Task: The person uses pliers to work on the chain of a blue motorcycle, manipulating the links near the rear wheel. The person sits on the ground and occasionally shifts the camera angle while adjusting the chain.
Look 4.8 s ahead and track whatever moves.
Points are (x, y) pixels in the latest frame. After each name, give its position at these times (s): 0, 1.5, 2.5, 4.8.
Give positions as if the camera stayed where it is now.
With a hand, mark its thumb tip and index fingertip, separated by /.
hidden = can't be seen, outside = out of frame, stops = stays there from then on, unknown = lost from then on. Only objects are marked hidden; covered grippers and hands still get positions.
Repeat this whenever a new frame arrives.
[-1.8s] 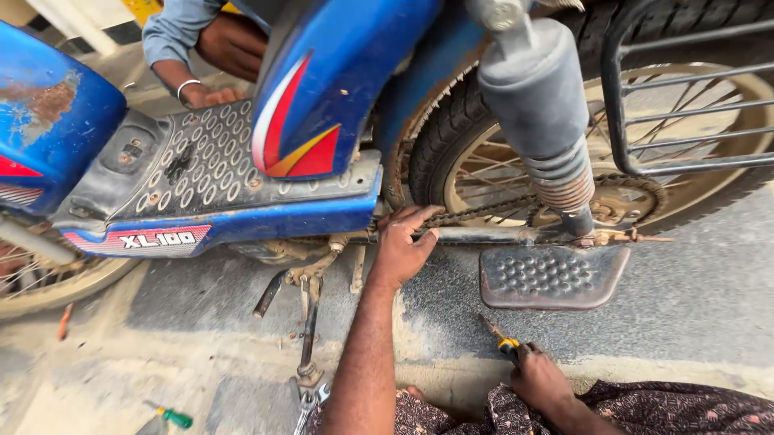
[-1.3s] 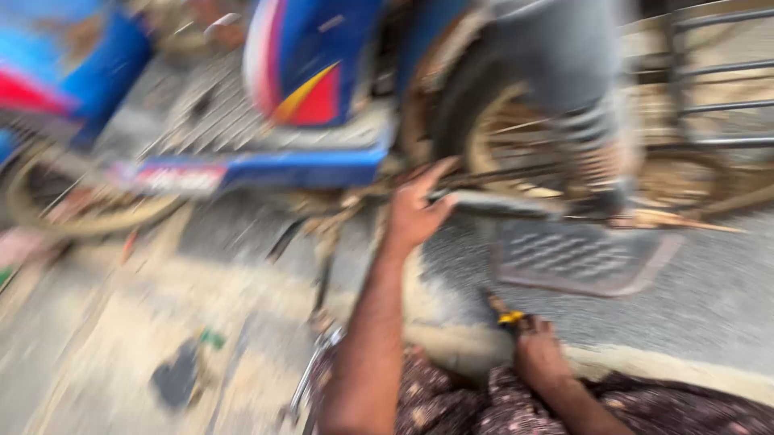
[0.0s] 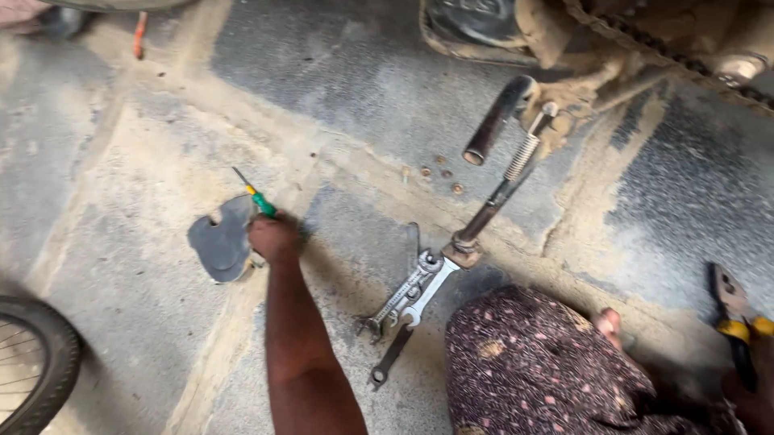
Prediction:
yellow and black pliers: (740, 326) (722, 283) (644, 308) (753, 393)
green-handled screwdriver: (259, 199) (432, 329) (374, 354) hidden
left hand: (281, 210)/(270, 222) (432, 351)/(421, 345) (355, 364)/(342, 369) (382, 330)/(388, 302)
right hand: (727, 370)/(741, 348) (707, 323)/(730, 304) (632, 352)/(660, 323) outside/(752, 407)

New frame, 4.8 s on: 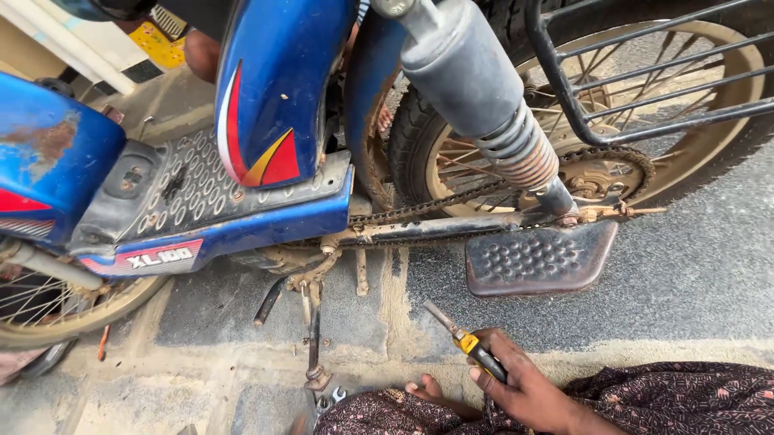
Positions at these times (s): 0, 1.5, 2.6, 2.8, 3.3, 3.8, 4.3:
yellow and black pliers: (468, 343) (433, 286) (407, 271) (413, 275) (414, 275) (408, 274) (413, 281)
motorcycle drive chain: (441, 203) (432, 213) (429, 212) (433, 210) (428, 210) (426, 212) (434, 214)
left hand: (304, 424)/(301, 399) (416, 247)/(419, 213) (406, 227)/(417, 209) (416, 242)/(419, 208) stops
right hand: (476, 374)/(473, 352) (442, 326)/(426, 300) (412, 308)/(403, 284) (421, 314)/(410, 292) (419, 315)/(413, 291) stops

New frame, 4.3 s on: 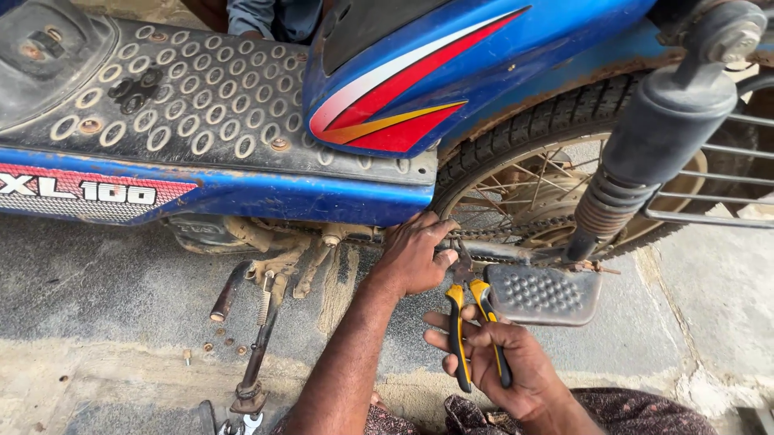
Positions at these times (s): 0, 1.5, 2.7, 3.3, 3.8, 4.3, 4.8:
yellow and black pliers: (468, 298) (480, 302) (484, 309) (484, 305) stops
left hand: (452, 256)/(452, 225) (458, 262)/(454, 222) (466, 264)/(465, 229) (465, 259)/(466, 229) (458, 254)/(462, 222) (456, 260)/(465, 226) (450, 258)/(465, 227)
right hand: (474, 338)/(460, 311) (483, 323)/(471, 317) (498, 349)/(479, 329) (499, 349)/(481, 323) (487, 345)/(478, 313) (505, 344)/(484, 323) (498, 342)/(473, 313)

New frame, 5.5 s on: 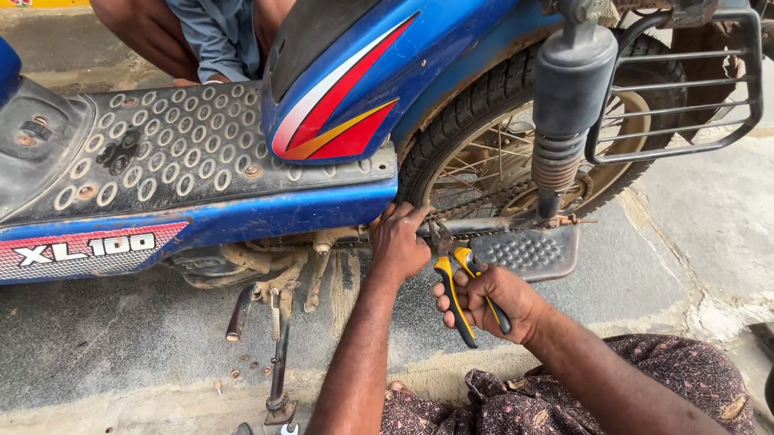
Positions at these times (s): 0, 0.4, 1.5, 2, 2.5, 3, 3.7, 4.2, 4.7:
yellow and black pliers: (453, 266) (455, 267) (459, 331) (439, 338) (433, 347) (437, 342) (450, 273) (457, 270) (463, 265)
motorcycle drive chain: (466, 208) (464, 205) (457, 214) (447, 211) (446, 212) (445, 212) (451, 210) stops
left hand: (414, 247)/(427, 207) (415, 241)/(427, 205) (425, 237)/(426, 214) (423, 231)/(419, 212) (426, 230)/(422, 214) (419, 234)/(422, 211) (427, 209)/(422, 210) (428, 209)/(422, 210) (426, 201)/(418, 213)
right hand: (467, 299)/(446, 277) (471, 303)/(448, 278) (466, 353)/(470, 351) (448, 365)/(448, 350) (445, 373)/(443, 355) (455, 372)/(435, 359) (465, 307)/(447, 286) (475, 307)/(456, 278) (476, 299)/(462, 276)

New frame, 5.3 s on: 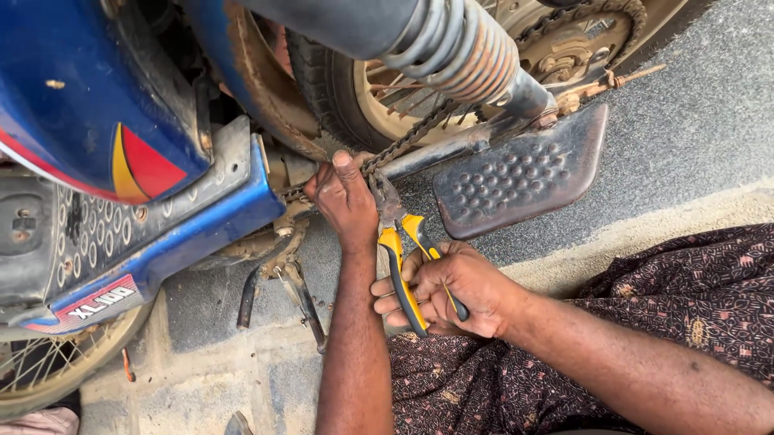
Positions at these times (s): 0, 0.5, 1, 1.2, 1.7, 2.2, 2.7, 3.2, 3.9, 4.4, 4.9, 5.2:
yellow and black pliers: (402, 239) (401, 238) (402, 237) (402, 240) (405, 241) (521, 248) (516, 250) (516, 255) (515, 262) stops
motorcycle drive chain: (402, 144) (399, 144) (397, 145) (395, 148) (398, 150) (397, 147) (404, 135) (396, 135) (368, 163) (372, 163) (367, 164) (361, 167)
left hand: (343, 158)/(366, 156) (341, 158)/(369, 157) (341, 161)/(369, 159) (341, 162)/(368, 156) (339, 168)/(367, 163) (364, 187)/(355, 166) (372, 176)/(360, 162) (356, 174)/(349, 167) (359, 182)/(353, 175) (371, 183)/(347, 160) (349, 187)/(340, 165) (358, 187)/(336, 171)
right hand: (417, 284)/(402, 272) (415, 280)/(400, 271) (421, 292)/(395, 276) (416, 288)/(395, 275) (429, 293)/(422, 277) (545, 271)/(537, 252) (547, 271)/(534, 246) (475, 304)/(470, 292) (390, 168)/(376, 153) (388, 164)/(374, 152) (388, 162)/(373, 152) (382, 168)/(368, 153)

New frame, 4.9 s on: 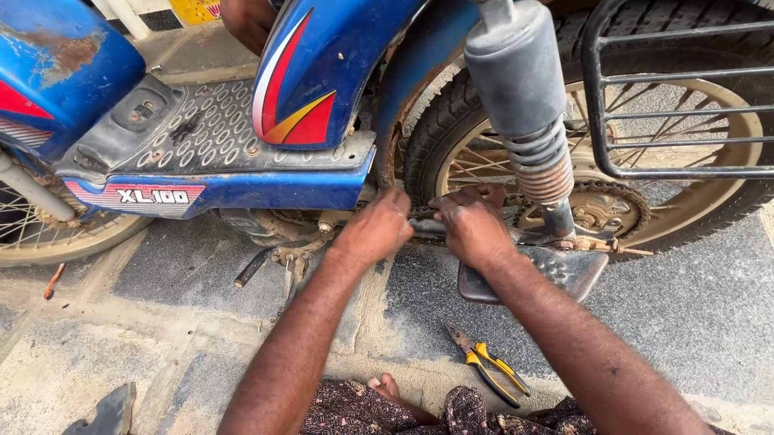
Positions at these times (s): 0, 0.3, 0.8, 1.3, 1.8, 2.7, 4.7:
motorcycle drive chain: (423, 213) (425, 211) (425, 199) (427, 199) (425, 200) (428, 206) (393, 161)
left hand: (398, 223)/(402, 204) (411, 224)/(403, 204) (409, 209)/(406, 191) (406, 206)/(395, 193) (404, 207)/(399, 198) (412, 214)/(401, 207) outside
right hand: (442, 218)/(435, 207) (436, 220)/(433, 205) (422, 217)/(424, 205) (413, 209)/(420, 198) (420, 213)/(423, 199) (435, 218)/(432, 201) unknown

